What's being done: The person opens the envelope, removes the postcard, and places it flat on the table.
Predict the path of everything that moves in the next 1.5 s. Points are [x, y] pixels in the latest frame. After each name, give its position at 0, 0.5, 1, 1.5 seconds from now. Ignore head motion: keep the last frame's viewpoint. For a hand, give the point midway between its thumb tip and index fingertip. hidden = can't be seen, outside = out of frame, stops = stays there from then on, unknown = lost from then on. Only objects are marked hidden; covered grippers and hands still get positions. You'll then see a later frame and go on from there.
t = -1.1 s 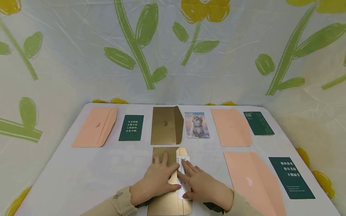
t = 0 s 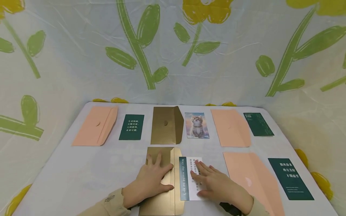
white and teal postcard: [191, 179] [199, 180] [201, 180] [205, 180]
left hand: [174, 178] [172, 179] [177, 183] [179, 183]

